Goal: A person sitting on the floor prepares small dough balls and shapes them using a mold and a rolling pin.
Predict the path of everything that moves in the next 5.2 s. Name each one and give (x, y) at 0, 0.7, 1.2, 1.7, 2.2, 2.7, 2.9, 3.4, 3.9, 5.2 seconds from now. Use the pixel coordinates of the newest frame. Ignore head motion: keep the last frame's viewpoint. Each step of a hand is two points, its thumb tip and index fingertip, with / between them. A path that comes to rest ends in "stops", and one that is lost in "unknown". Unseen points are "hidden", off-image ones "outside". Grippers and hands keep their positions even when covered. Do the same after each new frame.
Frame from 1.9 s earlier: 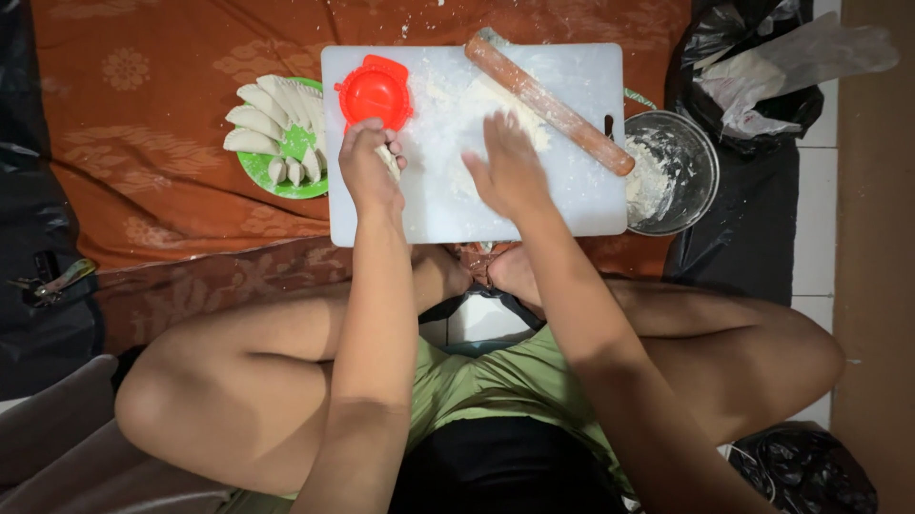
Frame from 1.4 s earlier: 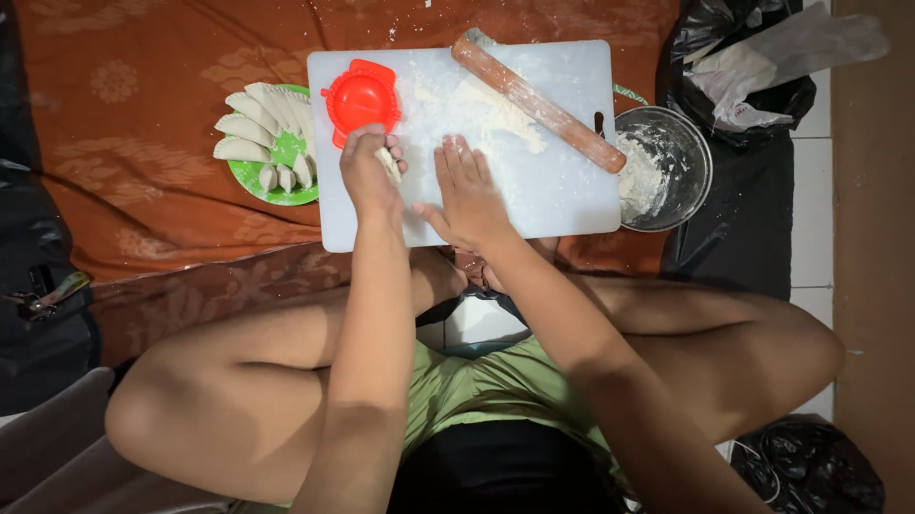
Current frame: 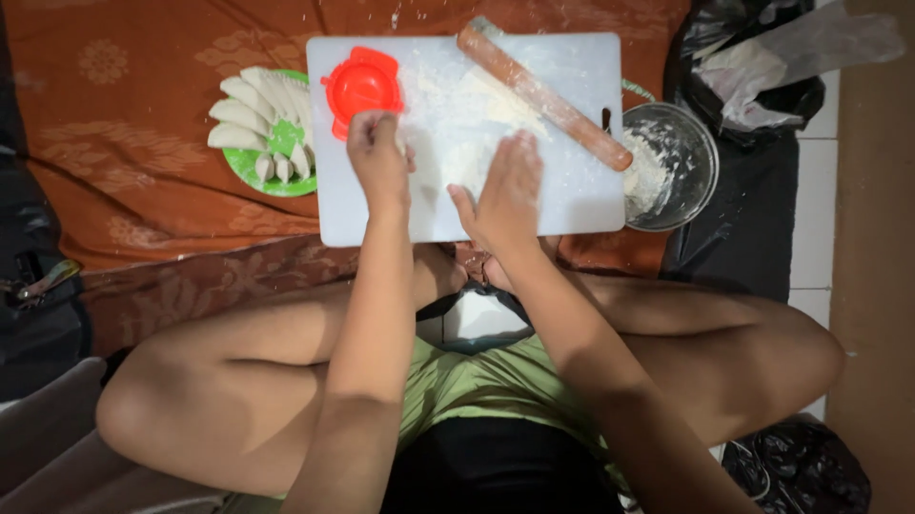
small white dough ball: (405, 150) (392, 144) (376, 141) (386, 142) (384, 140) (377, 138) (371, 136) stops
left hand: (388, 119)/(389, 118) (381, 118)/(378, 116) (360, 104)/(361, 106) (368, 106)/(374, 113) (364, 104)/(373, 112) (356, 99)/(368, 107) (349, 100)/(361, 107) (344, 97)/(356, 106) stops
right hand: (451, 188)/(509, 141) (432, 166)/(472, 114) (475, 194)/(510, 142) (451, 215)/(473, 154) (417, 199)/(437, 138) (419, 192)/(447, 134) (463, 170)/(494, 118) (440, 186)/(441, 123) (524, 149)/(535, 120) (449, 168)/(499, 142)

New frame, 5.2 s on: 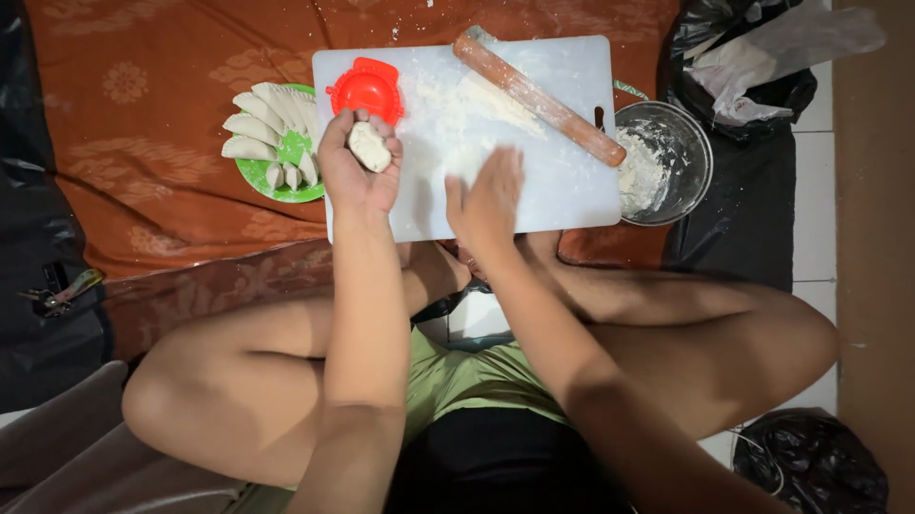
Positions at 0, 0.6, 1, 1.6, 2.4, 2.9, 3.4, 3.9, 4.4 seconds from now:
small white dough ball: (369, 147) (360, 150) (364, 149) (369, 147) (570, 170) (593, 180) (520, 175) (449, 169) (553, 176)
left hand: (345, 107)/(359, 115) (333, 112)/(348, 118) (347, 124)/(353, 114) (348, 115)/(363, 103) (518, 151)/(491, 133) (547, 197)/(519, 150) (509, 144)/(489, 121) (422, 116)/(452, 165) (492, 129)/(491, 136)
right hand: (450, 176)/(498, 151) (421, 166)/(460, 132) (423, 134)/(459, 91) (418, 208)/(423, 156) (616, 126)/(585, 155) (641, 135)/(604, 169) (543, 141)/(511, 146) (529, 171)/(487, 151) (593, 125)/(563, 167)

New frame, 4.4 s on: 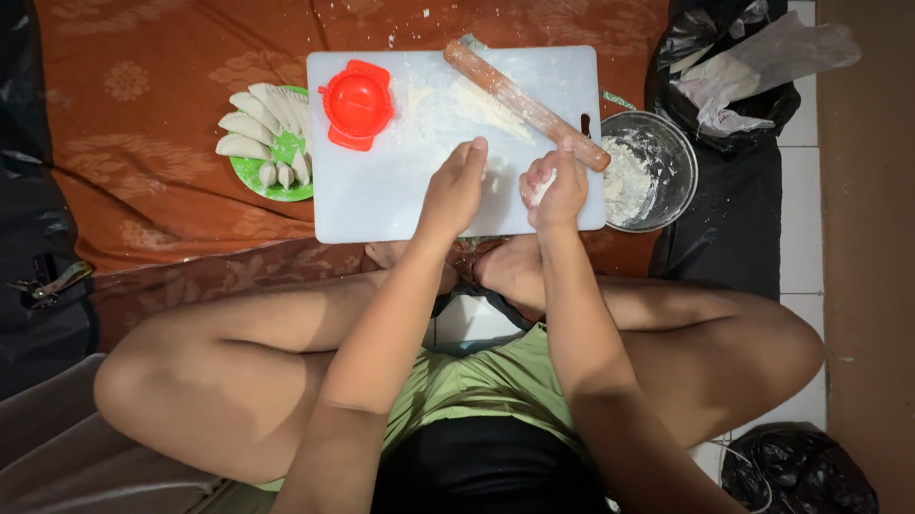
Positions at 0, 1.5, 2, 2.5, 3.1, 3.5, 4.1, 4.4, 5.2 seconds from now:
small white dough ball: (542, 186) (524, 178) hidden hidden (509, 144) (513, 160) (518, 179) stops
left hand: (481, 137)/(482, 145) (486, 107)/(494, 131) (474, 131)/(455, 111) (477, 136)/(477, 142) (510, 116)/(518, 118) (499, 136)/(493, 133) (466, 160)/(475, 154) (459, 161)/(474, 160) (462, 160)/(468, 160)
right hand: (581, 137)/(551, 177) (539, 134)/(529, 168) (520, 112)/(485, 108) (534, 116)/(497, 110) (571, 112)/(540, 107) (519, 136)/(503, 160) (536, 149)/(514, 175) (526, 153)/(516, 181) (538, 147)/(513, 171)

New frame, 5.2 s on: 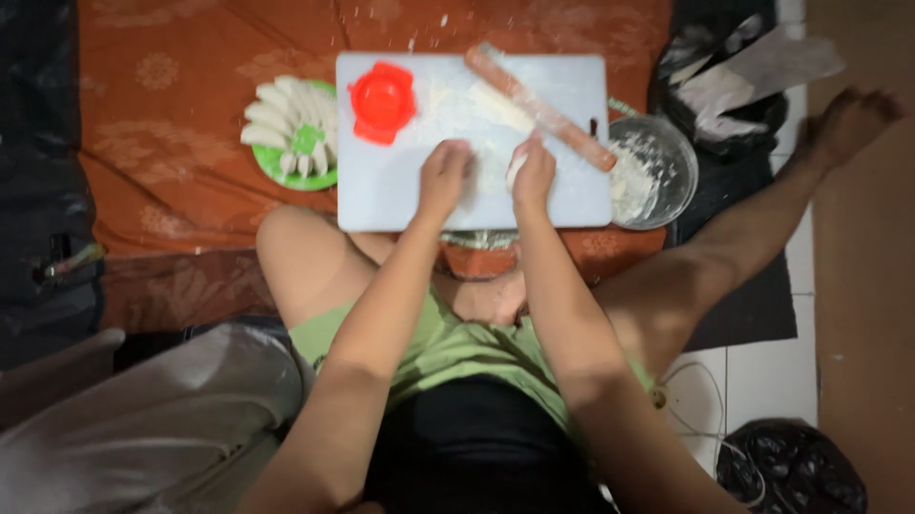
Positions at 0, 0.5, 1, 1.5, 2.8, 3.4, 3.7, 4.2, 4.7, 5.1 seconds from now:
small white dough ball: (515, 168) hidden hidden hidden hidden (492, 167) (509, 165) (481, 182) (454, 199) (500, 192)
left hand: (463, 148)/(469, 149) (469, 139)/(474, 162) (466, 135)/(479, 161) (451, 135)/(463, 147) (420, 139)/(429, 152) (458, 130)/(490, 153) (468, 143)/(488, 131) (474, 150)/(478, 139) (424, 141)/(450, 165) (454, 151)/(467, 160)
right hand: (535, 136)/(511, 159) (540, 162)/(507, 152) (504, 144)/(498, 179) (523, 158)/(492, 129) (491, 165)/(461, 140) (517, 147)/(488, 157) (523, 134)/(496, 159) (527, 152)/(496, 160) (469, 192)/(442, 170) (515, 152)/(499, 193)

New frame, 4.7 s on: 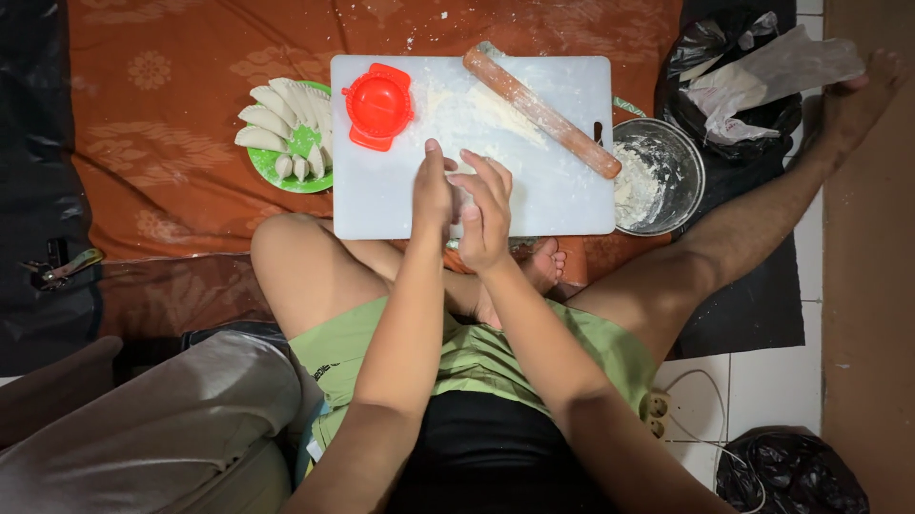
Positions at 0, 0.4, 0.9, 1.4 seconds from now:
small white dough ball: (457, 204) (505, 198) (438, 183) hidden
left hand: (428, 146)/(455, 169) (459, 157)/(472, 164) (427, 147)/(439, 157) (444, 156)/(453, 141)
right hand: (473, 203)/(446, 179) (521, 158)/(504, 199) (506, 185)/(473, 170) (485, 166)/(469, 180)

